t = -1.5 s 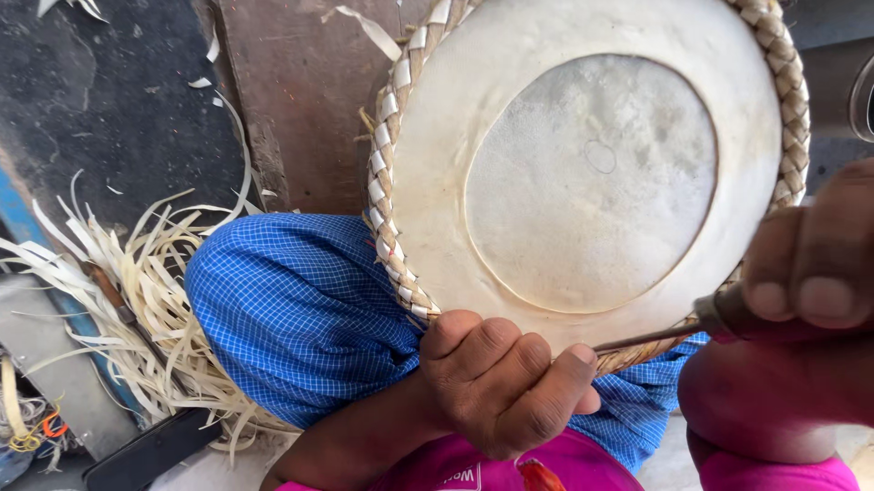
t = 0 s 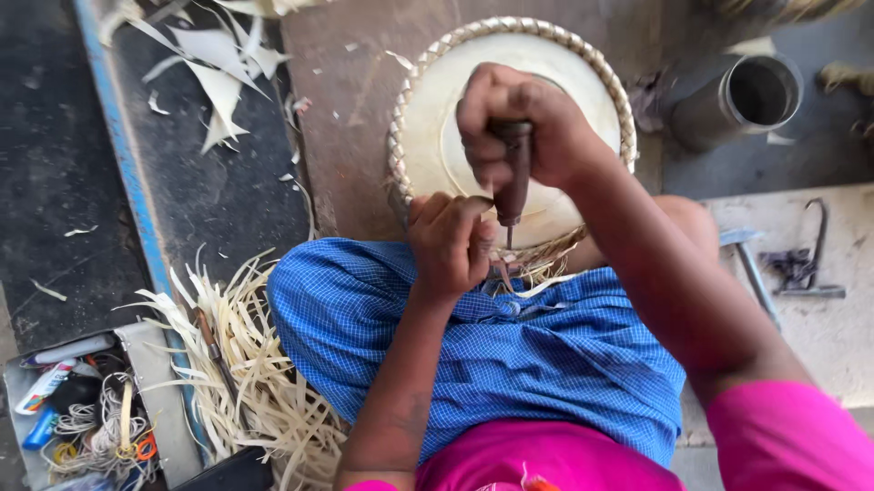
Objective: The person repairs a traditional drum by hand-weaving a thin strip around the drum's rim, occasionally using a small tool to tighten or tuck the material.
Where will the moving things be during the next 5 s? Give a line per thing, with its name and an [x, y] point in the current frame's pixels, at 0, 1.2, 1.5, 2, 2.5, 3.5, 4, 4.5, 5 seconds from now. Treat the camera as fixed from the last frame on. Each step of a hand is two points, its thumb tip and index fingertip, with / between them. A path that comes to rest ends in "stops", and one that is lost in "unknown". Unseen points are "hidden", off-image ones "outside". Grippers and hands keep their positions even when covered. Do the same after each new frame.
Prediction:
drum with braided rim: [511, 136] [526, 123] [526, 123] [526, 123] [526, 123] [526, 123] [533, 119] [531, 115] [536, 120]
wooden-handled awl: [511, 184] [518, 157] [518, 157] [518, 157] [518, 157] [518, 157] [553, 163] [542, 142] [549, 356]
long pale hide strip: [526, 284] [519, 309] [495, 319] [501, 313] [499, 305] [500, 288] [518, 279] [524, 276] [528, 270]
left hand: [493, 223]/[488, 210] [495, 266]/[500, 273] [531, 299]/[530, 280] [515, 277]/[514, 271] [500, 260]/[500, 256] [519, 254]/[516, 247] [519, 246]/[496, 235] [529, 250]/[553, 233] [527, 230]/[542, 208]
right hand: [501, 104]/[478, 137] [570, 300]/[563, 301] [540, 309]/[540, 300] [548, 280]/[557, 274] [528, 308]/[536, 302] [560, 241]/[571, 222] [535, 120]/[548, 100] [534, 88]/[553, 35] [557, 377]/[536, 349]

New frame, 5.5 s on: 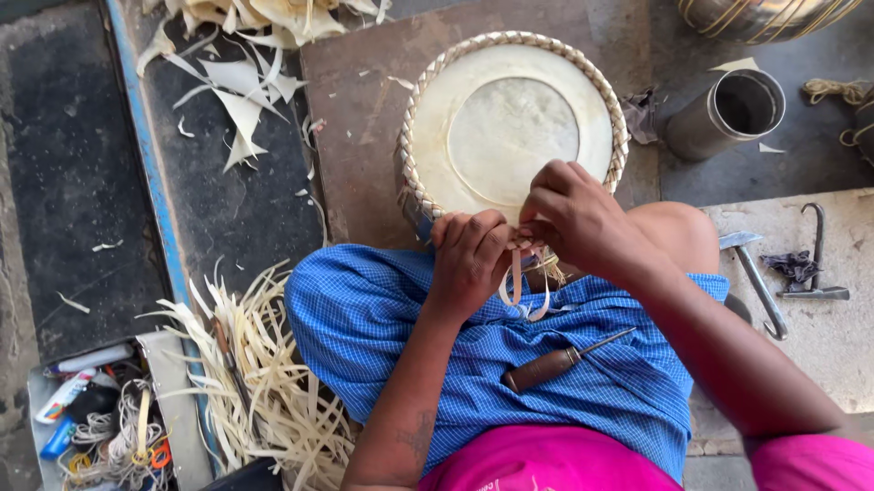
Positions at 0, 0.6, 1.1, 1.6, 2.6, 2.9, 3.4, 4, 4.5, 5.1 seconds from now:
drum with braided rim: [513, 142] [507, 147] [510, 151] [500, 158] [515, 150] [513, 147] [509, 150] [508, 156] stops
wooden-handled awl: [553, 366] [553, 366] [553, 366] [553, 366] [840, 96] [760, 104] [739, 203] [570, 155] [517, 144] [502, 159]
long pale hide strip: [513, 280] [562, 240] [604, 266] [573, 114] stops
left hand: [520, 250]/[513, 235] [517, 254]/[514, 241] [515, 255]/[508, 245] [516, 263]/[509, 240] [506, 258]/[503, 239] [507, 252]/[505, 239] [504, 247]/[509, 237] [510, 274]/[513, 257] [505, 230]/[505, 205] [498, 222]/[494, 202]
right hand: [530, 232]/[532, 222] [538, 247]/[528, 224] [536, 272]/[514, 218] [632, 127]/[617, 133] [809, 110]/[864, 86] [724, 131]/[748, 115] [684, 155]/[705, 144] [561, 159]/[577, 150] [504, 155]/[511, 148] [497, 147]/[498, 163]

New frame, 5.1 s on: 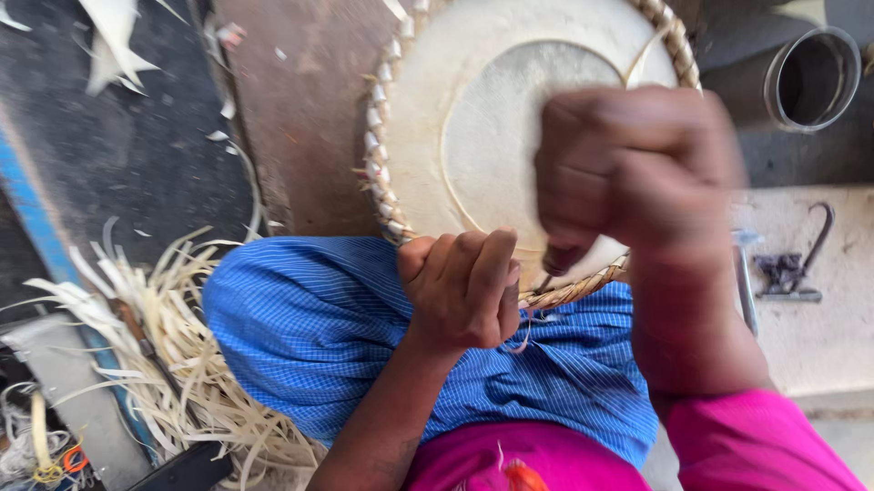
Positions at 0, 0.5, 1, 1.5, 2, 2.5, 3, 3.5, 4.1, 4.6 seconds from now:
drum with braided rim: [535, 143] [551, 143] [565, 130] [592, 147] [588, 132] stops
wooden-handled awl: [564, 248] [617, 295] [666, 258] stops
short pale hide strip: [522, 336] [522, 336] [522, 332] [539, 301] [518, 304] [511, 290] [505, 299] [482, 310] [475, 293] [482, 300]
left hand: [510, 256]/[509, 227] [513, 255]/[518, 229] [534, 258]/[543, 217] [540, 294]/[534, 247] [521, 309]/[540, 303] [513, 303]/[532, 288] [529, 311]/[537, 281] [549, 328]/[545, 290] [497, 283]/[495, 271] [493, 274]/[490, 269]
right hand: [543, 189]/[542, 217] [601, 160]/[608, 167] [540, 308]/[555, 299] [539, 311]/[520, 305] [518, 332]/[505, 347] [553, 304]/[551, 292] [561, 325]/[557, 312] [551, 335]/[554, 320] [549, 362]/[545, 338] [518, 375]/[514, 358]

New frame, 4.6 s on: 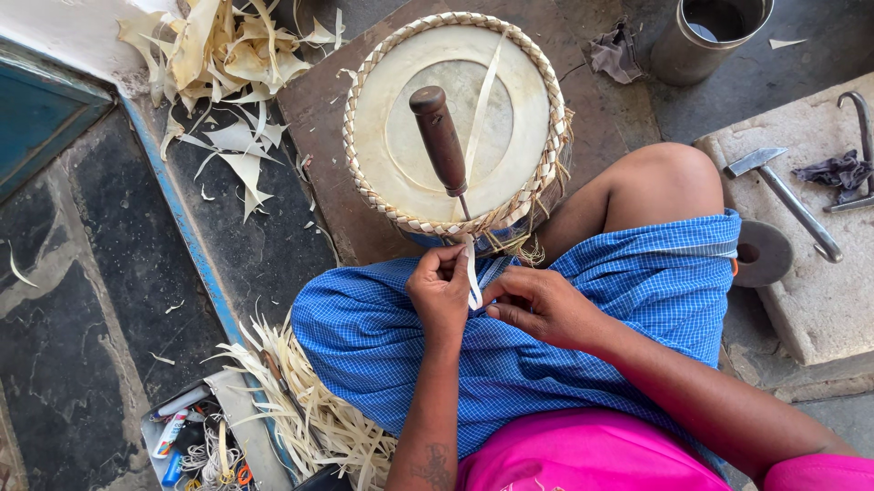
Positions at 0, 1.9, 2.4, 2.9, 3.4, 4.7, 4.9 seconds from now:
drum with braided rim: [456, 127] [452, 129] [446, 133] [446, 130] [453, 138] [449, 161] [459, 163]
wooden-handled awl: [442, 150] [442, 150] [442, 150] [442, 150] [442, 150] [565, 197] [553, 183]
short pale hide strip: [472, 280] [447, 172] [447, 172] [484, 215] [490, 193] [445, 169] [445, 169]
left hand: [466, 251]/[465, 249] [475, 237]/[491, 223] [480, 232]/[458, 215] [483, 236]/[464, 217] [496, 241]/[477, 231] [498, 278]/[474, 256] [503, 281]/[485, 268]

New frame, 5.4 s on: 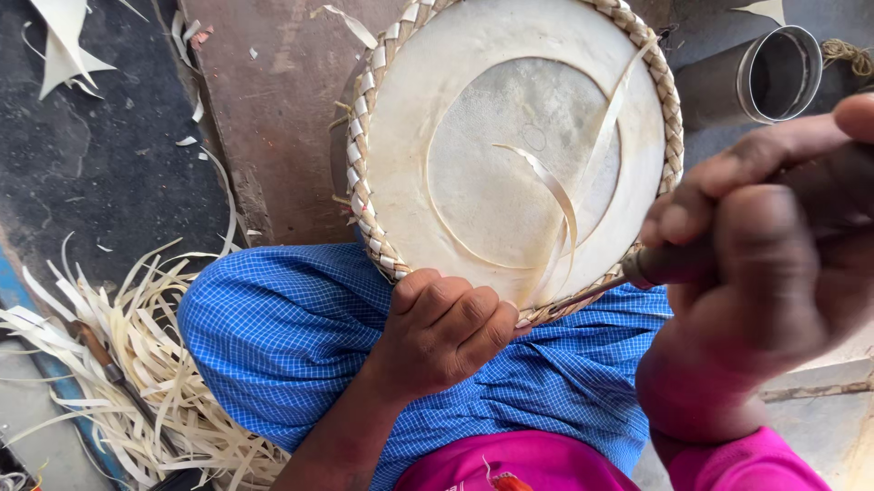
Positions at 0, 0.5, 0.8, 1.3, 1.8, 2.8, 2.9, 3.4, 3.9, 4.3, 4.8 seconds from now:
drum with braided rim: [516, 157] [527, 162] [526, 155] [504, 162] [518, 173] [530, 172] [531, 172] [501, 155] [506, 152] [493, 128] [493, 128]
wooden-handled awl: [690, 256] [683, 228] [677, 217] [725, 292] [760, 319] [768, 315] [781, 355] [719, 359] [561, 358] [551, 367] [594, 418]
long pale hide strip: [601, 143] [601, 143] [601, 143] [601, 143] [601, 143] [601, 143] [601, 143] [601, 143] [601, 143] [698, 134] [637, 319]
left hand: [520, 330]/[513, 312] [515, 324]/[513, 321] [510, 325]/[517, 319] [521, 327]/[513, 313] [508, 333]/[510, 331] [514, 333]/[519, 338] [516, 332]/[518, 340] [519, 317]/[521, 314] [535, 303]/[524, 284] [551, 205]/[542, 193] [600, 303]/[595, 293]
right hand: [786, 215]/[803, 156] [743, 167]/[783, 116] [732, 164]/[762, 123] [771, 249]/[777, 224] [797, 321]/[708, 287] [787, 373]/[709, 335] [796, 392]/[720, 346] [686, 393]/[655, 340] [568, 376]/[558, 308] [549, 372]/[537, 301] [627, 331]/[597, 304]

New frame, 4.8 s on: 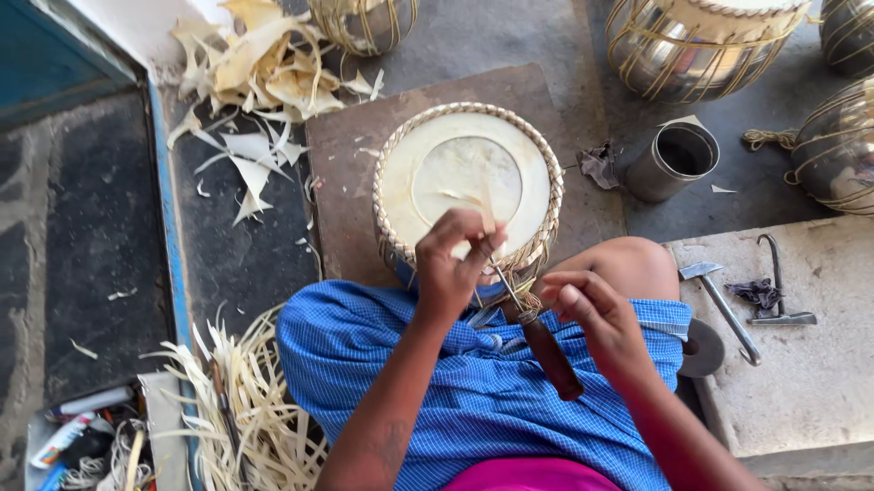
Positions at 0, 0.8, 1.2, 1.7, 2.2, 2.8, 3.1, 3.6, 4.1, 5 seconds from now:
wooden-handled awl: [544, 348] [544, 348] [539, 337] [527, 328] [528, 332] [534, 343] [565, 403] [555, 381] [555, 381] [673, 378]
long pale hide strip: [486, 205] [505, 246] [476, 224] [463, 215] [465, 218] [477, 231] [496, 281] [540, 307] [510, 302] [589, 340]
left hand: [503, 235]/[499, 230] [542, 321]/[535, 310] [484, 269]/[471, 272] [467, 247]/[455, 256] [469, 248]/[458, 255] [487, 259]/[473, 254] [480, 269]/[472, 265] [469, 269]/[463, 252] [487, 306]/[475, 289] [487, 295]/[474, 274]
right hand: [566, 293]/[548, 284] [549, 331]/[529, 304] [534, 329]/[535, 269] [511, 351]/[511, 295] [511, 354]/[512, 297] [524, 336]/[507, 311] [559, 412]/[560, 387] [568, 320]/[557, 343] [551, 295]/[529, 303] [648, 395]/[627, 350]

